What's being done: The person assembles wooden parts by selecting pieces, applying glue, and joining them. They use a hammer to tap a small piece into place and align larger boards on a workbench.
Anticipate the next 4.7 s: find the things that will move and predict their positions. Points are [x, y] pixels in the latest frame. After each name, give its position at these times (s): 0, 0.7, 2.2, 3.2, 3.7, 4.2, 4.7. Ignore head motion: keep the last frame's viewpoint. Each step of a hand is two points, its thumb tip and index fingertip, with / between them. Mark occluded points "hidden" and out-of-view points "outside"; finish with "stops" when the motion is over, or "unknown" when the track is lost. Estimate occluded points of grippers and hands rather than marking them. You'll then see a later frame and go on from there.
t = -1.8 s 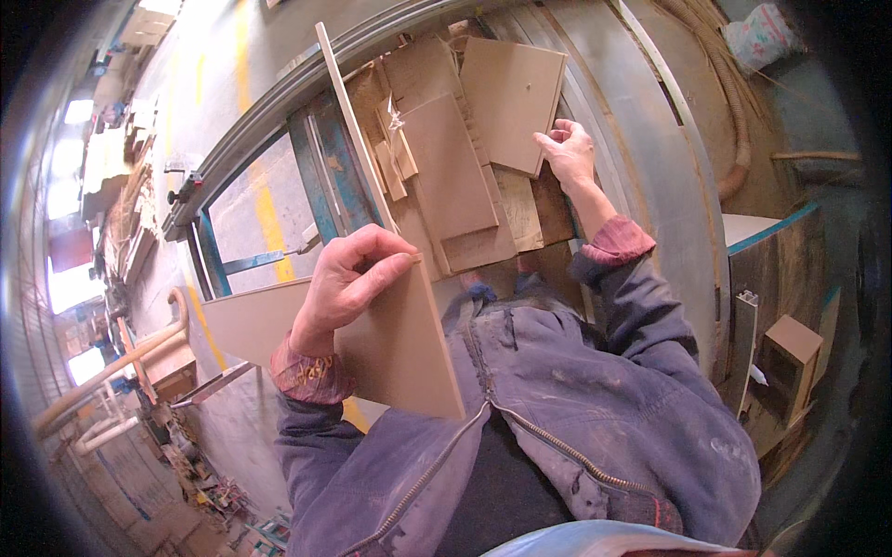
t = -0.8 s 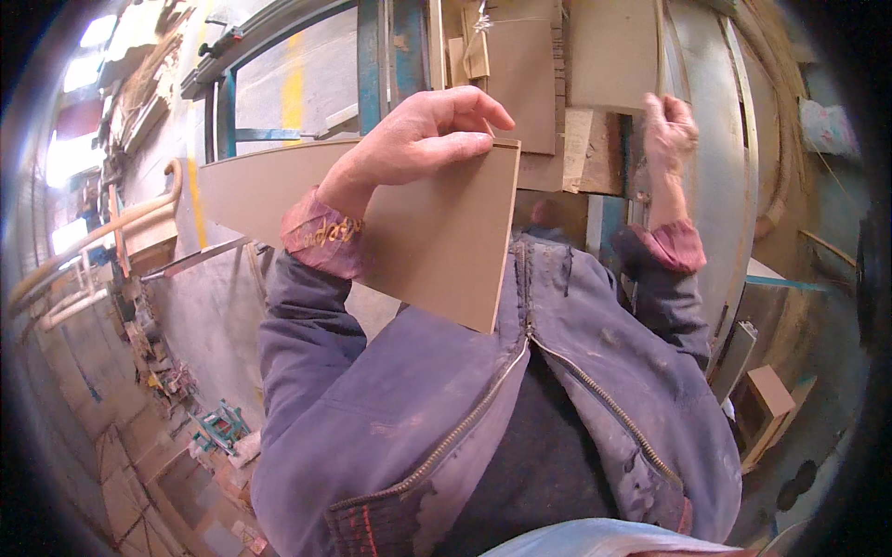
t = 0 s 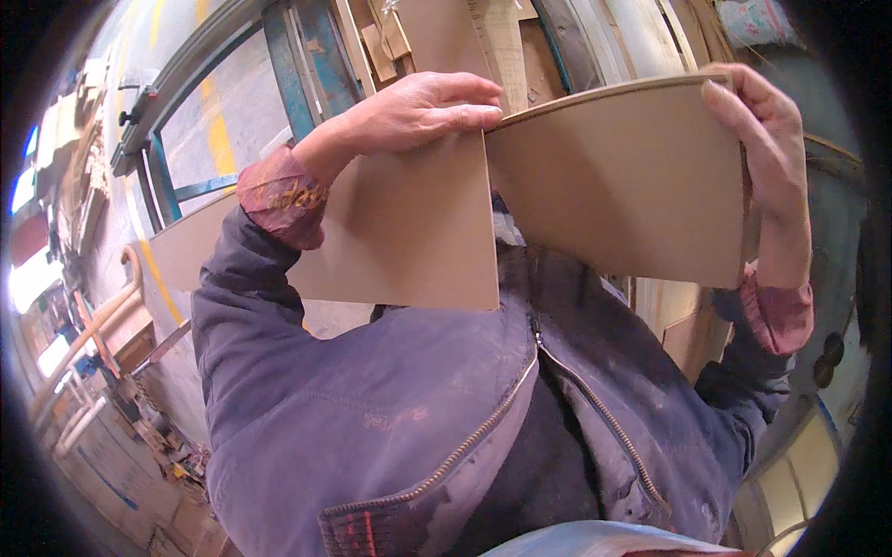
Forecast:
long brown MDF board: [365, 230] [361, 234] [367, 206] [357, 214] [360, 217] [375, 188] [381, 203]
short brown MDF panel: [623, 178] [610, 154] [627, 195] [626, 208] [626, 204] [637, 155] [645, 180]
left hand: [491, 117]/[495, 103] [490, 123]/[472, 133] [477, 133]/[484, 108] [468, 137]/[477, 114] [466, 137]/[478, 111] [478, 91]/[486, 70] [489, 110]/[498, 92]
right hand: [705, 83]/[690, 78] [552, 261]/[552, 233] [551, 255]/[558, 237] [522, 266]/[536, 243] [523, 266]/[530, 247] [541, 222]/[554, 201] [532, 253]/[542, 232]

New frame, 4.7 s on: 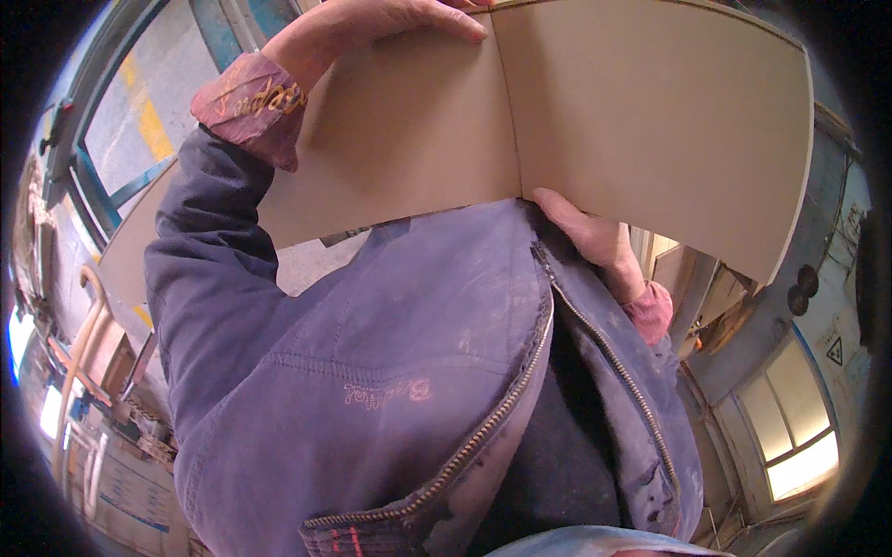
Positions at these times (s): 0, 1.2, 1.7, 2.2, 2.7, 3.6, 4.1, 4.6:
long brown MDF board: [348, 153] [340, 163] stops
short brown MDF panel: [662, 118] [650, 131] [650, 130] [650, 131] [649, 132] stops
left hand: [481, 31]/[486, 11] [479, 55]/[479, 32] [479, 57]/[479, 35] [480, 57]/[482, 33] [479, 58]/[483, 33] [476, 60]/[480, 32] [474, 60]/[479, 34] [469, 60]/[468, 25]
right hand: [536, 194]/[545, 169] [524, 205]/[529, 186] [526, 205]/[532, 185] [529, 207]/[533, 187] [527, 209]/[532, 192] [522, 208]/[528, 188] stops

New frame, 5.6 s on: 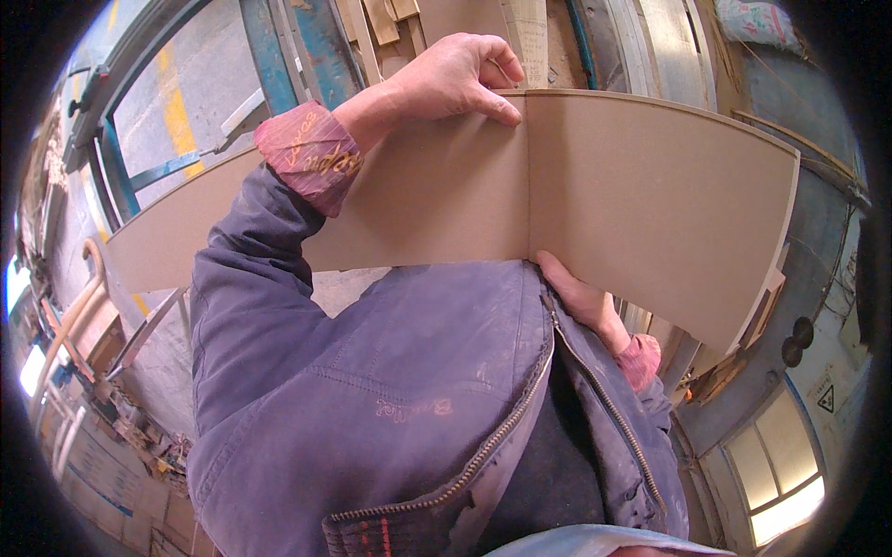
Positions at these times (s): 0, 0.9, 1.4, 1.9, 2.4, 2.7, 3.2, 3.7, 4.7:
left hand: [517, 121]/[512, 80] [514, 117]/[517, 88] [514, 121]/[522, 94] [515, 122]/[517, 94] [515, 122]/[518, 96] [514, 121]/[520, 97] [512, 120]/[517, 87] [514, 120]/[518, 90] [514, 124]/[519, 96]

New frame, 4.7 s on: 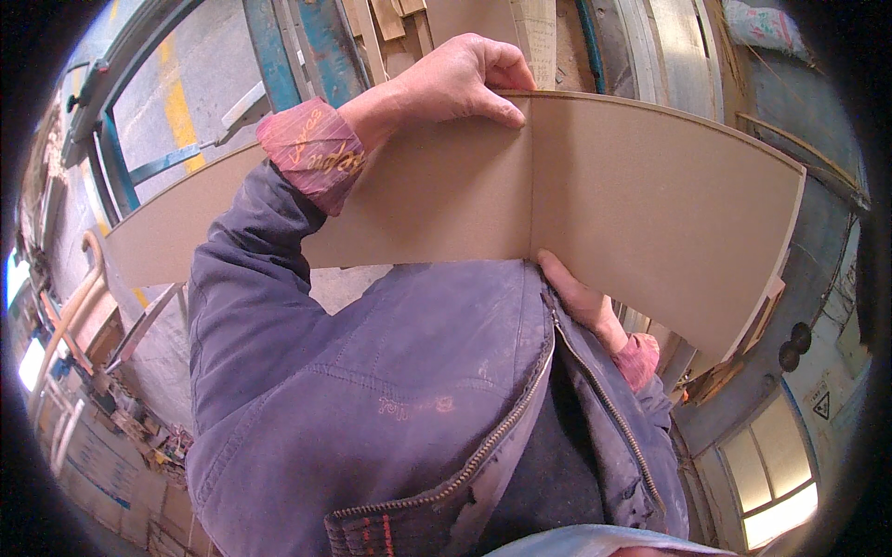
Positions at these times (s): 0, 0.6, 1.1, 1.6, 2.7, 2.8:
long brown MDF board: [375, 202] [375, 202] [374, 201] [369, 171] [317, 105] [316, 106]
short brown MDF panel: [663, 205] [663, 204] [664, 205] [652, 151] [625, 33] [623, 35]
left hand: [521, 125]/[527, 97] [521, 122]/[527, 92] [520, 123]/[526, 71] [503, 83]/[508, 53] [528, 112]/[519, 92] [534, 126]/[526, 106]
right hand: [540, 262]/[545, 245] [538, 263]/[546, 247] [539, 263]/[546, 246] [569, 218]/[564, 195] [615, 84]/[614, 88] [616, 93]/[617, 93]

